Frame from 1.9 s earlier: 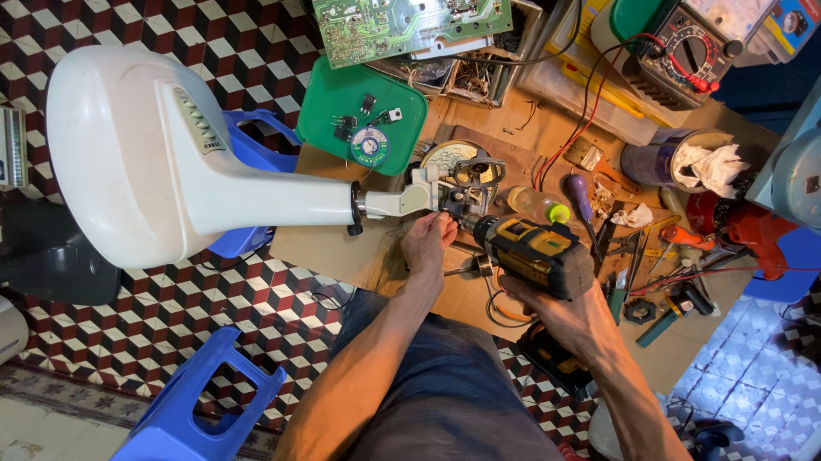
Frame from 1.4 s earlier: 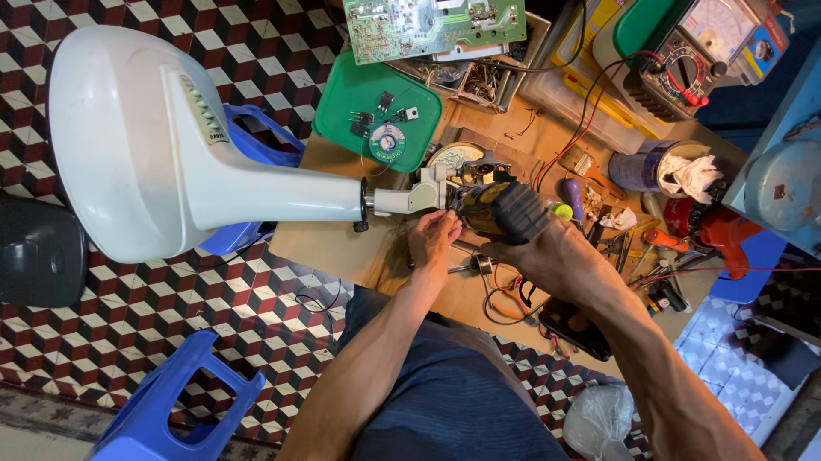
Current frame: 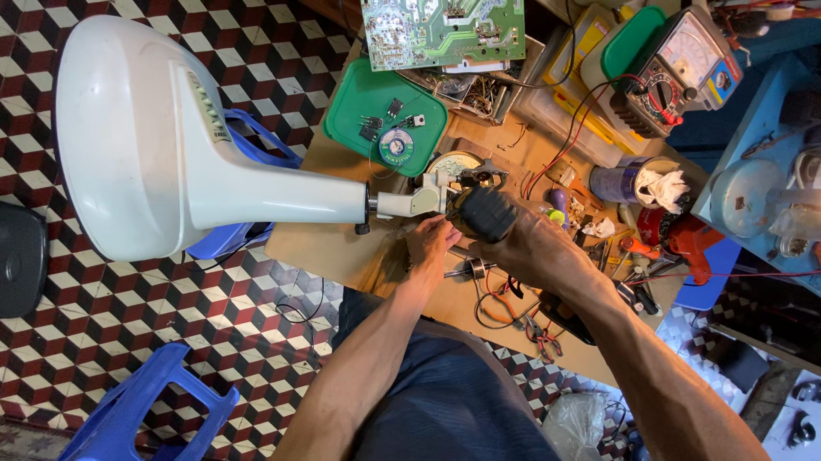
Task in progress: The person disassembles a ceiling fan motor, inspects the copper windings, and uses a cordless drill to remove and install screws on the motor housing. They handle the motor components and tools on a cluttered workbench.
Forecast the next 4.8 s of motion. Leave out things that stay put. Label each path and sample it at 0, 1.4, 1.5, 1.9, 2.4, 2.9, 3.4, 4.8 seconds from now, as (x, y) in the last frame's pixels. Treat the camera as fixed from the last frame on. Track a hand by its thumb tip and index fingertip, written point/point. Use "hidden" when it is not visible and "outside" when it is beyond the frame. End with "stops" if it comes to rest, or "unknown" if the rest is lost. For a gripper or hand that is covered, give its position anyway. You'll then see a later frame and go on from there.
yellow and black cordless drill: (485, 214) (523, 229) (523, 235) (505, 264) (505, 267) (570, 260) (568, 238) (550, 253)
left hand: (449, 219)/(446, 215) (441, 215)/(439, 218) (441, 216)/(438, 217) (441, 220)/(439, 217) (447, 221)/(444, 206) (449, 218)/(446, 209) (450, 213)/(458, 191) (438, 223)/(457, 200)
right hand: (471, 247)/(488, 230) (494, 256)/(501, 244) (496, 261)/(500, 246) (500, 293)/(504, 263) (489, 289)/(507, 248) (535, 269)/(538, 263) (543, 252)/(542, 246) (527, 268)/(526, 260)

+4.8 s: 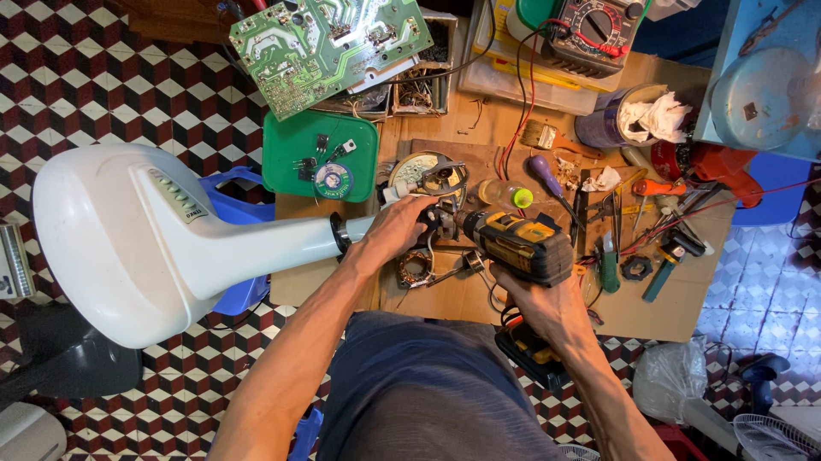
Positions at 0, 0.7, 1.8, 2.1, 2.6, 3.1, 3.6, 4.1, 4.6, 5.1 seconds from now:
yellow and black cordless drill: (521, 245) (501, 223) (471, 249) (471, 244) (471, 240) (472, 235) (470, 237) (463, 239) (498, 230) (523, 254)
right hand: (495, 269)/(501, 255) (472, 254)/(483, 241) (449, 282)/(463, 264) (445, 278)/(459, 252) (446, 273)/(459, 247) (451, 270)/(459, 246) (450, 268)/(462, 247) (447, 269)/(470, 251) (474, 264)/(483, 242) (490, 275)/(500, 256)

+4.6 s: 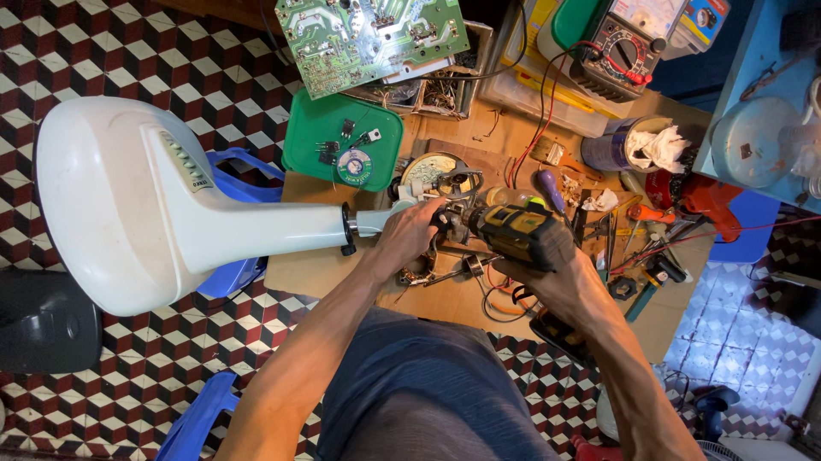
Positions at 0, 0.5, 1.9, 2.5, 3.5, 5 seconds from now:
yellow and black cordless drill: (522, 236) (543, 262) (551, 314) (547, 309) (554, 320) (553, 300)
left hand: (432, 231)/(441, 199) (437, 232)/(438, 203) (439, 222)/(437, 212) (435, 221)/(434, 214) (463, 237)/(461, 194) (455, 225)/(460, 192)
right hand: (497, 266)/(504, 247) (511, 278)/(518, 262) (514, 322)/(517, 308) (511, 320)/(509, 325) (520, 329)/(521, 327) (518, 310)/(516, 310)

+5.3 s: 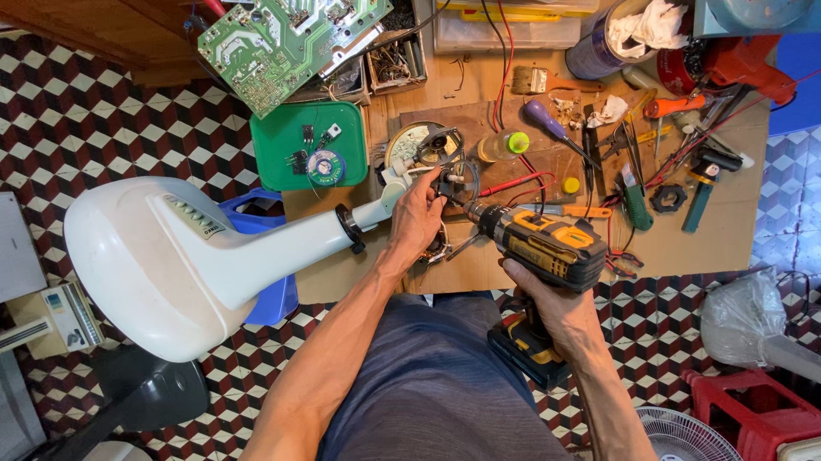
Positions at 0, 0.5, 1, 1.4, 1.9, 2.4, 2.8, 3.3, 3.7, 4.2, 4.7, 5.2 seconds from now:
yellow and black cordless drill: (549, 247) (552, 249) (551, 250) (548, 249) (551, 251) (550, 244) (560, 218) (545, 206) (548, 212) (546, 213) (547, 218) (527, 259)
right hand: (509, 269)/(514, 271) (510, 270)/(513, 268) (509, 270)/(513, 267) (509, 272)/(510, 267) (509, 271)/(510, 267) (509, 265)/(510, 258) (521, 237)/(521, 230) (514, 244)/(519, 212) (514, 247)/(522, 218) (517, 247)/(523, 218) (511, 251)/(516, 228) (508, 284)/(516, 228)

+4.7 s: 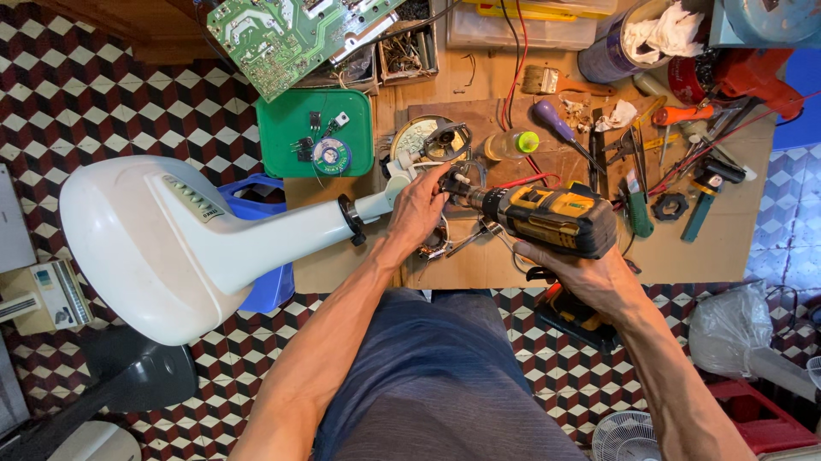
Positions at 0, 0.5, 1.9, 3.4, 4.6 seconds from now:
yellow and black cordless drill: (557, 219) (532, 260) (537, 225) (534, 224) (571, 206)
right hand: (518, 250)/(523, 227) (511, 283)/(523, 227) (500, 256)/(510, 226) (497, 254)/(508, 225) (541, 240)/(542, 224)

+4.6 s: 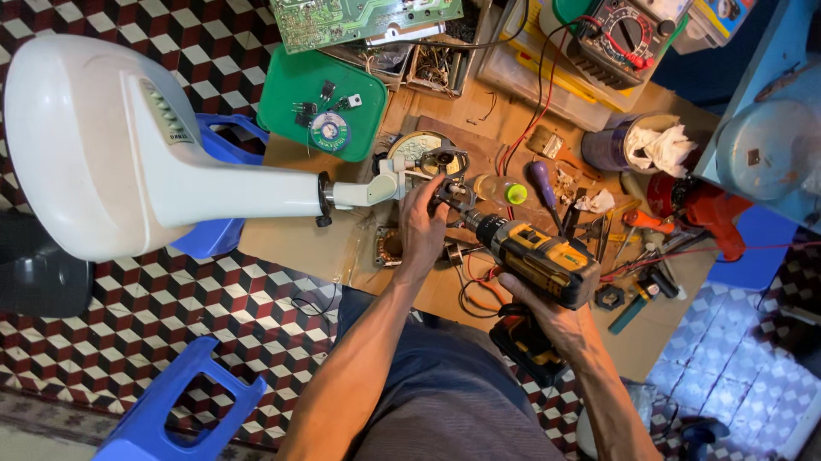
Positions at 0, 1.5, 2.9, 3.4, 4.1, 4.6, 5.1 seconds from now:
yellow and black cordless drill: (543, 261) (592, 228) (568, 236) (582, 253) (566, 254) stops
left hand: (446, 206)/(437, 174) (447, 214)/(444, 191) (445, 205)/(441, 194) (439, 207)/(436, 199) stops
right hand: (505, 283)/(511, 268) (560, 260)/(562, 246) (534, 264)/(532, 250) (542, 270)/(538, 259) (532, 276)/(534, 269) stops

